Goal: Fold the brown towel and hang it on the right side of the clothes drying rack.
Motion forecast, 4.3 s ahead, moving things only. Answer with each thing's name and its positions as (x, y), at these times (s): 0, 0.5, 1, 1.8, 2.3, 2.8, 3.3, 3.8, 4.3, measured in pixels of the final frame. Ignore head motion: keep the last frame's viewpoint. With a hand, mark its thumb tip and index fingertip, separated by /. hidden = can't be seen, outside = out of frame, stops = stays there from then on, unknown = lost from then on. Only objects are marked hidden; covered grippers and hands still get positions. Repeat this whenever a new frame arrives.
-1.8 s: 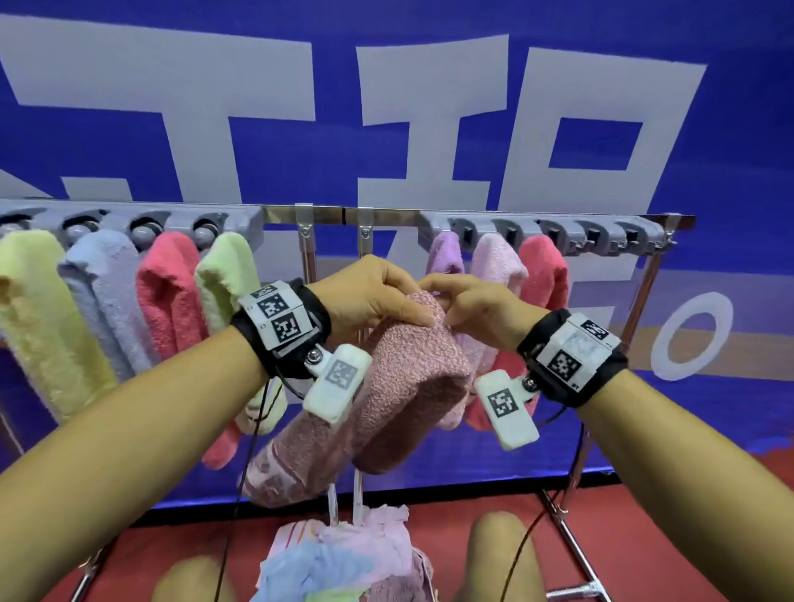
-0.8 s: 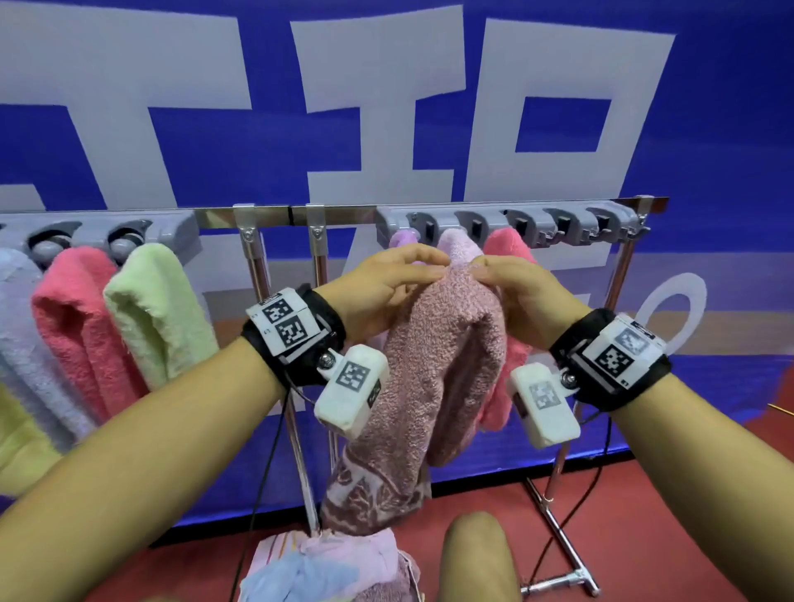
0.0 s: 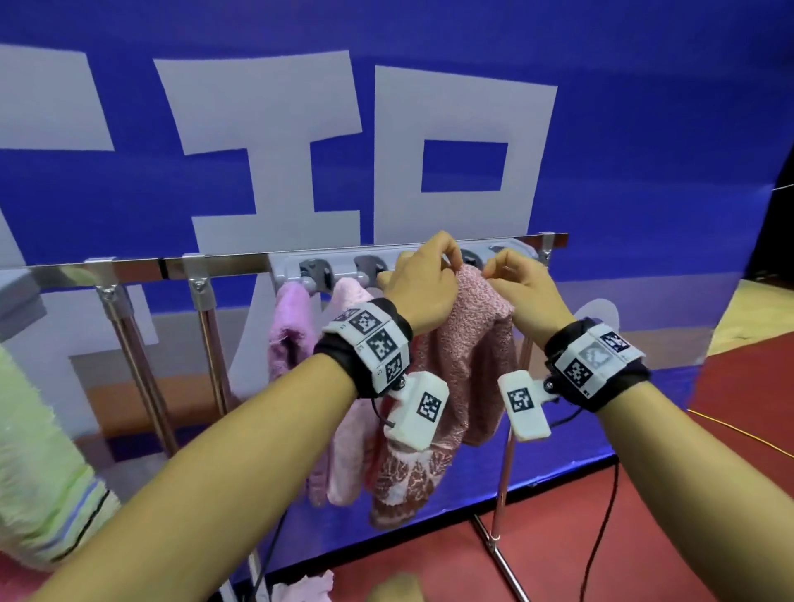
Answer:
dark brown patterned towel: (459, 360) (466, 337) (465, 364) (463, 378) (462, 376) (478, 387) (459, 360) (480, 354) (476, 352)
left hand: (444, 276)/(462, 271) (445, 253)/(461, 248) (448, 257)/(458, 261) (473, 310)/(454, 292) (459, 310)/(441, 282) (475, 358)/(470, 306) (490, 454)/(424, 400) (496, 413)/(488, 418) (481, 404)/(476, 403)
right hand: (483, 286)/(487, 281) (488, 263)/(478, 265) (485, 316)/(455, 269) (471, 289)/(485, 294) (482, 320)/(489, 318) (468, 328)/(470, 323) (475, 381)/(473, 380) (505, 383)/(509, 393) (502, 393)/(509, 398)

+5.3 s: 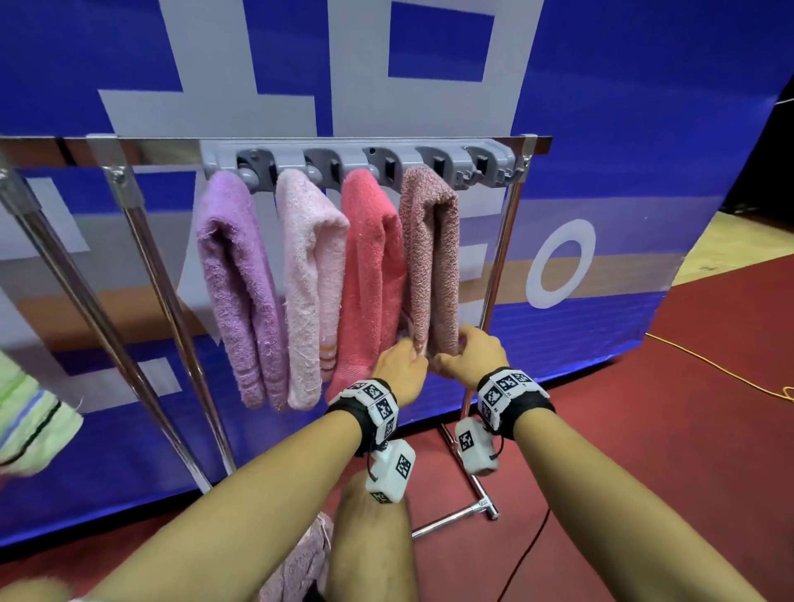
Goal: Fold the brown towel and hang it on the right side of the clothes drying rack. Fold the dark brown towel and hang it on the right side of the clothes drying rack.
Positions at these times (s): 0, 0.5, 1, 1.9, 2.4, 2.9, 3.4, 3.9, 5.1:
pinkish-brown patterned towel: (298, 565) (298, 565) (298, 565) (298, 565) (298, 565) (292, 578) (282, 566) (202, 551) (212, 546)
left hand: (420, 356)/(420, 361) (395, 403)/(385, 398) (225, 465)/(221, 451) (152, 524)/(149, 516) (184, 536)/(177, 535) (204, 538)/(197, 544) (207, 531)/(199, 539) (194, 537)/(186, 518) (201, 530)/(194, 533)
right hand: (433, 359)/(448, 351) (401, 387)/(404, 376) (233, 458)/(233, 445) (187, 555)/(185, 552) (253, 594)/(240, 596) outside outside (172, 509)/(185, 500) (226, 497)/(202, 497)

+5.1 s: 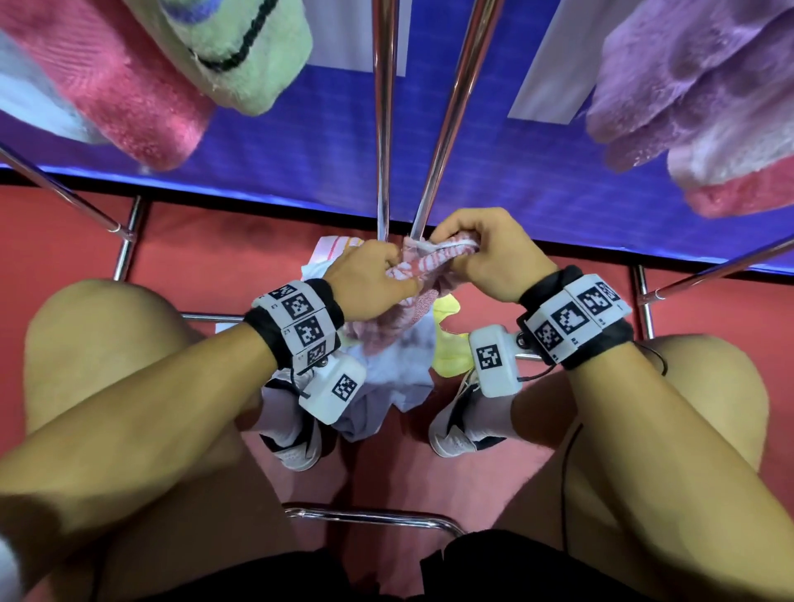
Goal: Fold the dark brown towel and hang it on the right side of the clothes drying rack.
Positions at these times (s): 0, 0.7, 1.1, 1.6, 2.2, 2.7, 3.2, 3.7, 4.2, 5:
pinkish-brown patterned towel: (403, 295) (408, 289) (399, 299) (394, 287) (466, 262) (511, 38) hidden hidden hidden hidden
left hand: (420, 286)/(409, 284) (438, 280)/(413, 280) (408, 256)/(395, 263) (365, 207)/(348, 208) outside unknown
right hand: (460, 263)/(435, 250) (451, 215)/(455, 241) (426, 246)/(430, 251) (503, 127)/(501, 153) unknown

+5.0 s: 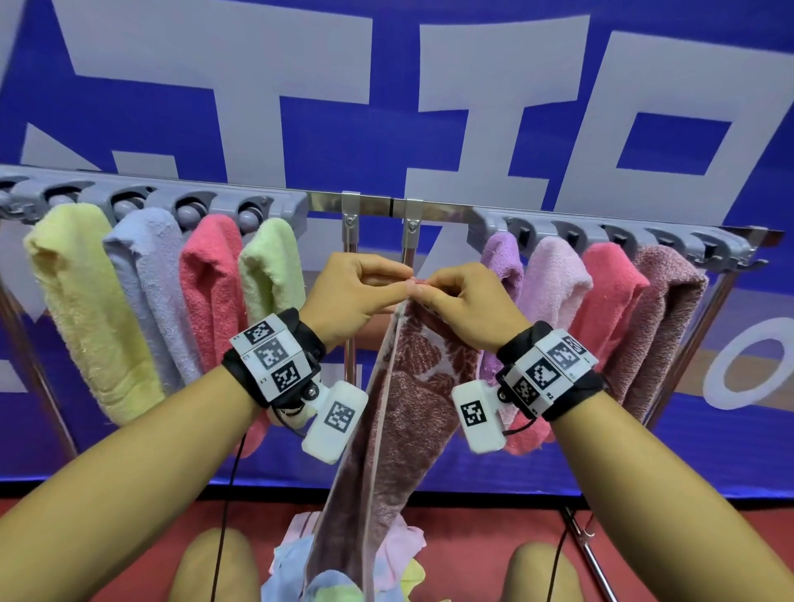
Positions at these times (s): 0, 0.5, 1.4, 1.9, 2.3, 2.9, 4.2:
pinkish-brown patterned towel: (391, 434) (396, 437) (363, 391) (367, 368) (369, 390) (375, 424) (379, 439)
left hand: (417, 289)/(413, 273) (414, 277)/(414, 270) (371, 231)/(362, 224) (333, 222)/(325, 216) (330, 230)/(324, 228) (391, 287)/(375, 285) (409, 288)/(413, 284)
right hand: (407, 282)/(418, 305) (409, 277)/(425, 294) (420, 307)/(445, 325) (451, 240)/(462, 248) (446, 251)/(454, 245) (438, 292)/(425, 294) (407, 298)/(417, 292)

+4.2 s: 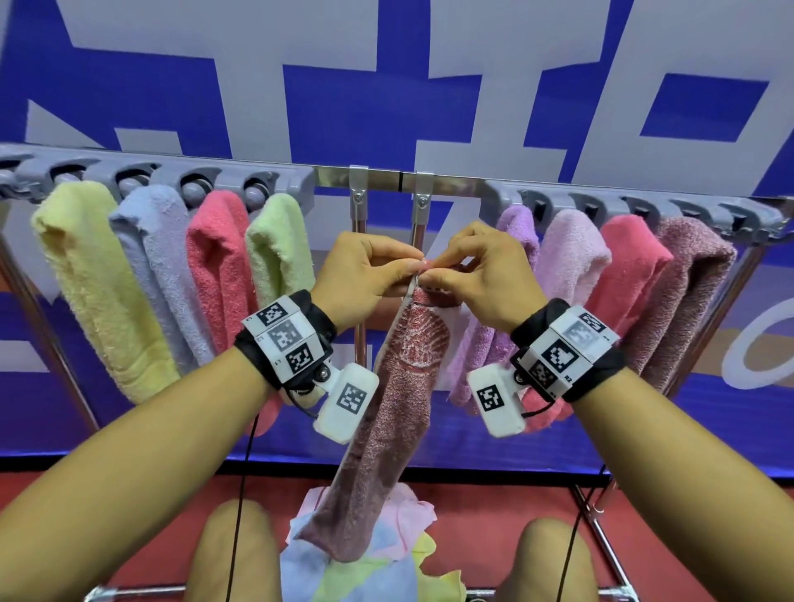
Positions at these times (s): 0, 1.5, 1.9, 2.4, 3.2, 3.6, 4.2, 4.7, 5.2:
pinkish-brown patterned towel: (391, 416) (415, 390) (409, 383) (392, 349) (399, 377) (419, 374) (408, 362) (450, 378) (607, 351)
left hand: (419, 264)/(424, 259) (443, 372)/(438, 358) (425, 400)/(418, 376) (421, 297)/(421, 313) (393, 345)/(401, 349) (435, 303)/(446, 309) (421, 299)/(429, 293) (461, 285)/(463, 275) (636, 267)/(644, 250)
right hand: (418, 274)/(428, 267) (476, 194)/(480, 194) (490, 168)/(492, 164) (530, 271)/(523, 263) (490, 309)/(459, 305) (442, 310)/(431, 306) (436, 307)/(439, 300) (490, 291)/(488, 281) (661, 281)/(671, 267)

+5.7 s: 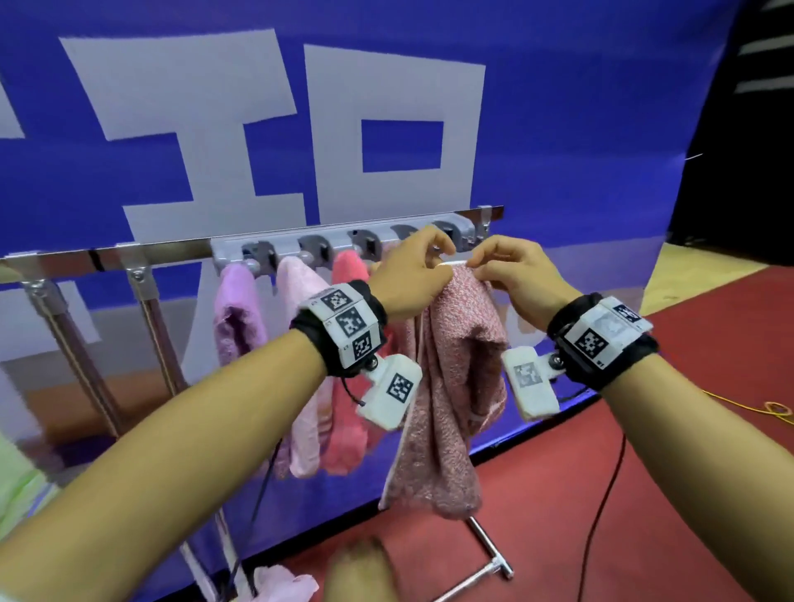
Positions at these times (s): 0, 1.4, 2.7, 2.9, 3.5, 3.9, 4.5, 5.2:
pinkish-brown patterned towel: (449, 372) (440, 340) (438, 346) (439, 346) (446, 333) (443, 329) (449, 306) (449, 306)
left hand: (454, 270)/(458, 257) (441, 250)/(451, 243) (466, 264)/(454, 247) (471, 264)/(460, 245) (447, 252)/(436, 258) (433, 250)/(420, 256) (419, 357)/(427, 324) (398, 378)/(407, 351)
right hand: (475, 276)/(472, 269) (474, 249)/(452, 247) (462, 307)/(468, 310) (474, 318)/(478, 320) (472, 298)/(464, 282) (470, 305)/(460, 285) (441, 416)/(424, 384) (394, 400)/(396, 384)

